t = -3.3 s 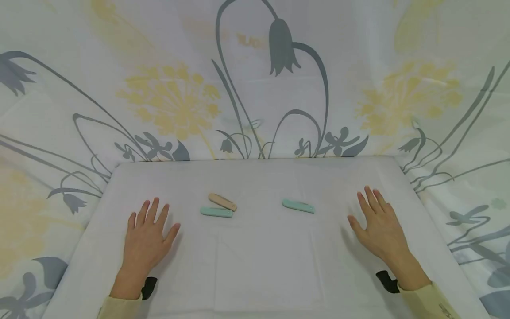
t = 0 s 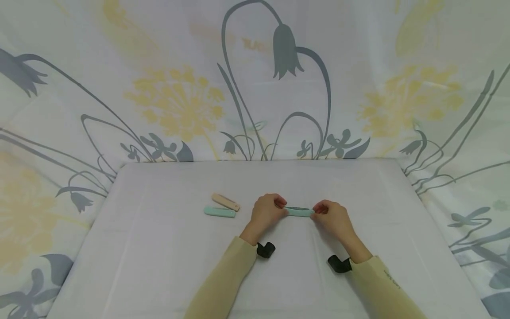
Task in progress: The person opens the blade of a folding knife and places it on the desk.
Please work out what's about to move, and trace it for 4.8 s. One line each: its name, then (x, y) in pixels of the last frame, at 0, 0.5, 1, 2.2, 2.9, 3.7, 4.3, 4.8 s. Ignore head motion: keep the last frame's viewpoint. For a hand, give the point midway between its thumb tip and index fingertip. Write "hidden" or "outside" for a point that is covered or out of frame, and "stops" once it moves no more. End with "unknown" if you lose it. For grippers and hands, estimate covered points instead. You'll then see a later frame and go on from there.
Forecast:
mint green folding knife: (300, 212) (298, 214) (295, 218) (279, 231) (278, 230) (280, 231) (281, 230) (282, 236)
left hand: (288, 207) (288, 208) (285, 214) (273, 230) stops
right hand: (314, 213) (313, 214) (310, 219) (280, 229) (281, 226) (284, 220) (280, 213) (272, 218)

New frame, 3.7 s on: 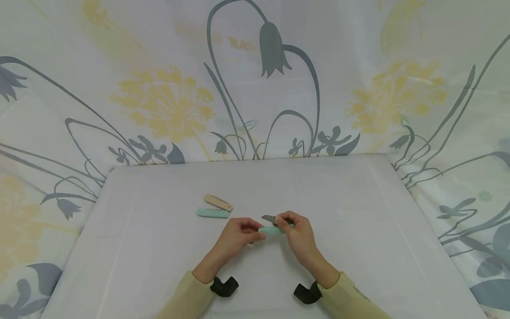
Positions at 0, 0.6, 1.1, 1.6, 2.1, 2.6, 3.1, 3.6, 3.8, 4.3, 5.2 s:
mint green folding knife: (273, 229) (274, 229) (275, 234) (274, 234) (267, 234) (260, 229) (257, 221) (261, 221) (262, 222) (256, 220) (256, 224)
left hand: (266, 231) (266, 225) (266, 228) (264, 227) (258, 223) (250, 217) (249, 216) (250, 226) (251, 229) (245, 222) (243, 222)
right hand: (277, 219) (272, 212) (265, 218) (267, 216) (276, 211) (285, 207) (291, 206) (297, 205) (297, 205) (294, 209) (293, 221)

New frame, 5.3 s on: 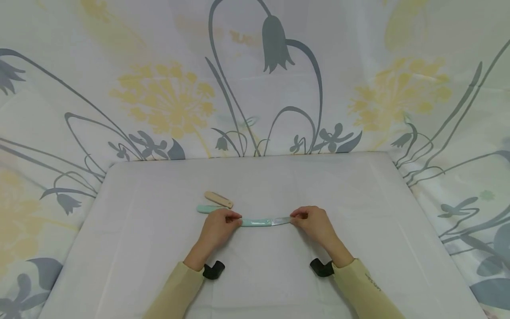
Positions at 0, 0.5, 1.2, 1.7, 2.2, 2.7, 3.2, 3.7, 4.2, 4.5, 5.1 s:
mint green folding knife: (209, 209) (209, 209) (209, 209) (209, 209) (216, 211) (216, 213) (215, 213) (221, 207) (238, 211) (245, 213) (253, 223)
left hand: (243, 219) (239, 215) (203, 200) (201, 205) (202, 205) (204, 206) (201, 203) (209, 199) (229, 210) (237, 214) (249, 220)
right hand: (293, 219) (296, 212) (267, 208) (242, 209) (231, 210) (232, 212) (231, 214) (237, 205) (255, 203) (262, 204) (254, 218)

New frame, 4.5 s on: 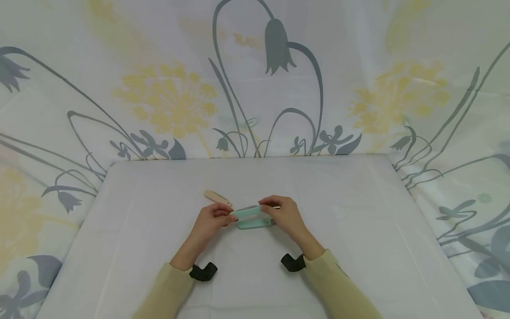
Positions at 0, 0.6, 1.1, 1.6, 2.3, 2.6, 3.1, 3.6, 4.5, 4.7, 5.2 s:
mint green folding knife: (246, 212) (254, 222) (256, 223) (258, 222) (262, 225) (263, 226) (262, 226) (259, 224) (256, 218) stops
left hand: (237, 213) (249, 220) (251, 221) (252, 222) (253, 223) (254, 223) (253, 220) (248, 215) (241, 210) (240, 210) (243, 217)
right hand: (262, 204) (254, 218) (257, 217) (261, 212) (258, 208) (257, 211) (258, 205) (268, 197) (282, 205) (284, 203) (286, 201)

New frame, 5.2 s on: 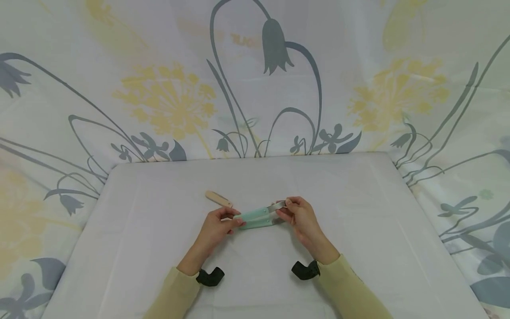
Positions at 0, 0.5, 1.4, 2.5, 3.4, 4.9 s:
left hand: (244, 217) (243, 215) (242, 214) (225, 198) (210, 191) (214, 195)
right hand: (287, 200) (290, 201) (290, 208) (278, 202) (236, 203) (238, 200)

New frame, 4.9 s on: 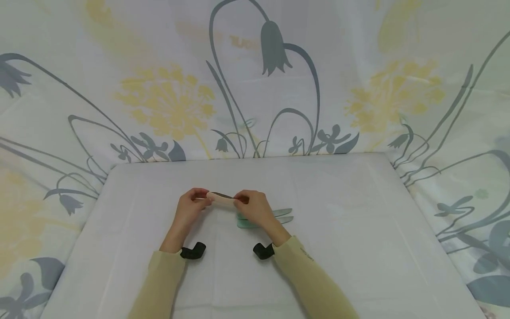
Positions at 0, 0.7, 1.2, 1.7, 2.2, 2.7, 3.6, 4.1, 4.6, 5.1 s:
beige folding knife: (222, 199) (241, 205) (252, 214) (251, 220) (255, 221) (256, 223) (260, 226) (256, 223) (252, 215) (254, 213)
left hand: (213, 195) (234, 203) (249, 213) (252, 219) (252, 219) (251, 221) (251, 218) (246, 214) (240, 209) (242, 211)
right hand: (237, 200) (256, 204) (262, 208) (254, 218) (258, 212) (256, 208) (263, 203) (279, 200) (285, 202) (288, 201)

